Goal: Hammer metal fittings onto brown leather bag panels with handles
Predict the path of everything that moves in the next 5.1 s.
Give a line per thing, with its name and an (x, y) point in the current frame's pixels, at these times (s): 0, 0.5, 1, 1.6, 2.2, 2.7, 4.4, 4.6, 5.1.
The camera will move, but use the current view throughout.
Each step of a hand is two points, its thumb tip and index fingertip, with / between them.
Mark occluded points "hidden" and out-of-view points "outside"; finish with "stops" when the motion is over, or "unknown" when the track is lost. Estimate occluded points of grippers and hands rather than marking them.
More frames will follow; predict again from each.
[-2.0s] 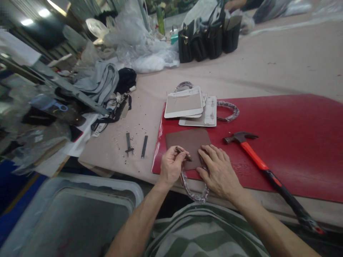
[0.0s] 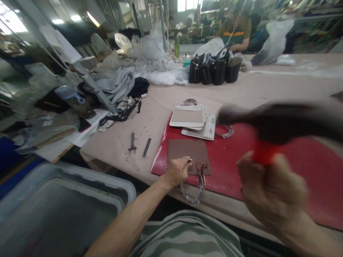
brown leather bag panel with handle: (189, 154) (189, 154) (189, 154) (182, 159) hidden hidden hidden hidden hidden
brown leather bag panel with handle and clasp: hidden hidden hidden hidden hidden hidden (153, 126) (157, 168) (191, 159)
claw hammer with orange and black handle: (271, 182) (255, 180) (253, 177) stops
thin round silver punch: (190, 161) (192, 161) (153, 138) (153, 145) stops
left hand: (189, 164)/(192, 164) (191, 164)/(192, 165) (158, 141)/(159, 144) (168, 162)/(163, 156) unknown
right hand: (236, 164)/(237, 173) (237, 167)/(239, 166) (196, 173)/(197, 160) (191, 176)/(195, 163) (169, 193)/(168, 175) (212, 166)/(212, 158) (215, 164)/(213, 158) (225, 161)/(209, 161) (203, 174)/(212, 159)

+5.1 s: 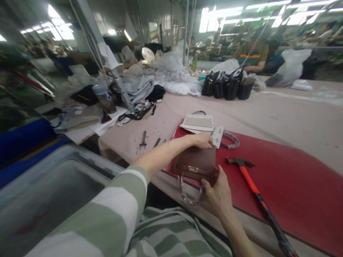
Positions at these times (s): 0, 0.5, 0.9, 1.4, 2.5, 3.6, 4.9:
claw hammer with orange and black handle: (256, 193) (256, 193) (256, 193) (256, 193) (256, 193) (256, 193) (248, 188)
metal punch with wide pronged head: (144, 140) (144, 140) (144, 140) (145, 138) (166, 162) (169, 162) (181, 157)
left hand: (209, 136)/(208, 141) (161, 148)/(163, 148) (143, 144)/(144, 145) (147, 142)/(144, 141) (174, 162)/(175, 158) (175, 162)/(177, 159) (179, 163)/(183, 161)
right hand: (205, 176)/(215, 164) (190, 172)/(191, 162) (194, 170)/(193, 161) (193, 171)/(192, 160) (192, 171)/(192, 161) (193, 171)/(192, 161) (235, 158)/(236, 168)

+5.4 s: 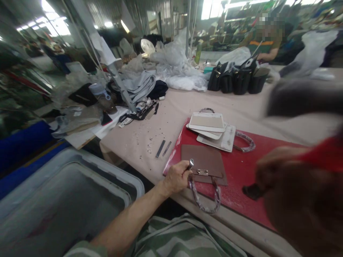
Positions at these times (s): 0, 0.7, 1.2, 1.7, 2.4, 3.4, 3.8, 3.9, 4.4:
brown leather bag panel with handle and clasp: (204, 163) (204, 163) (202, 165) (194, 164) stops
claw hammer with orange and black handle: (287, 217) (289, 218) (289, 218) (289, 218) (289, 218) (288, 230) (305, 244) outside (306, 226)
metal punch with wide pronged head: (191, 164) (197, 164) (215, 152) (221, 156) (240, 165) (242, 173) (230, 176) (230, 176) (224, 178)
left hand: (188, 171)/(192, 170) (188, 173)/(194, 170) (198, 162)/(199, 161) (203, 168)/(204, 165) (209, 176)/(211, 174) (210, 178)/(214, 178) stops

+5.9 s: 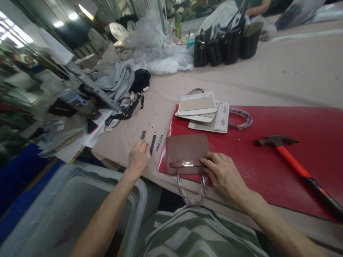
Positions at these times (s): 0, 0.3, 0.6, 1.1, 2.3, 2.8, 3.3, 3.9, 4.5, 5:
claw hammer with orange and black handle: (304, 173) (304, 173) (304, 173) (304, 173) (304, 173) (304, 173) (304, 173) (304, 173) (304, 173) (296, 176)
flat dark metal punch: (153, 144) (153, 144) (153, 144) (153, 144) (153, 144) (152, 140) (171, 151) (180, 161) (185, 161) (189, 159)
left hand: (150, 147)/(152, 148) (175, 166)/(177, 168) (172, 168)/(175, 170) (170, 171)/(177, 169) (154, 146)/(151, 146) (154, 142)/(152, 144) (176, 153)/(173, 150) (184, 163)/(184, 158) (187, 162)/(190, 160) (188, 162)/(191, 160)
right hand: (205, 166)/(200, 162) (206, 165)/(200, 165) (207, 167)/(200, 169) (210, 172)/(199, 167) (202, 170)/(198, 156) (202, 170)/(198, 157) (202, 170)/(198, 157) (202, 170)/(198, 157) (251, 162)/(254, 151) unknown

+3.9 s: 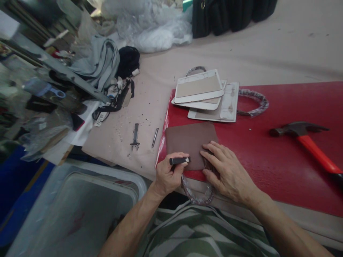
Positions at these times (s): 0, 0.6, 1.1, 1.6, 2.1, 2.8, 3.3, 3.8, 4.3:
claw hammer with orange and black handle: (333, 168) (333, 168) (332, 177) (330, 188) (306, 177) (289, 172) stops
flat dark metal punch: (180, 161) (186, 162) (189, 160) (189, 160) (186, 161) (183, 168) (183, 161) (188, 166) (189, 161)
left hand: (184, 162)/(184, 157) (188, 162)/(191, 159) (190, 162)/(193, 159) (190, 161)/(193, 158) (188, 162)/(192, 160) (187, 166)/(190, 163) (187, 161)/(190, 158) (192, 165)/(195, 164) (192, 161)/(196, 159)
right hand: (206, 168)/(200, 153) (268, 159)/(272, 145) unknown

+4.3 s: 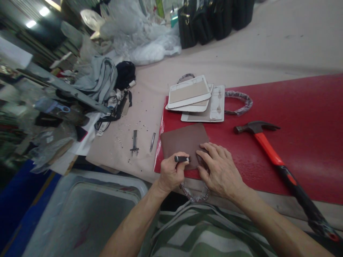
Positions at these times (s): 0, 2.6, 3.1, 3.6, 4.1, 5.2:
thin round silver punch: (153, 142) (153, 142) (153, 142) (153, 142) (153, 142) (167, 146)
flat dark metal punch: (182, 159) hidden hidden (137, 136) (140, 137) (136, 147)

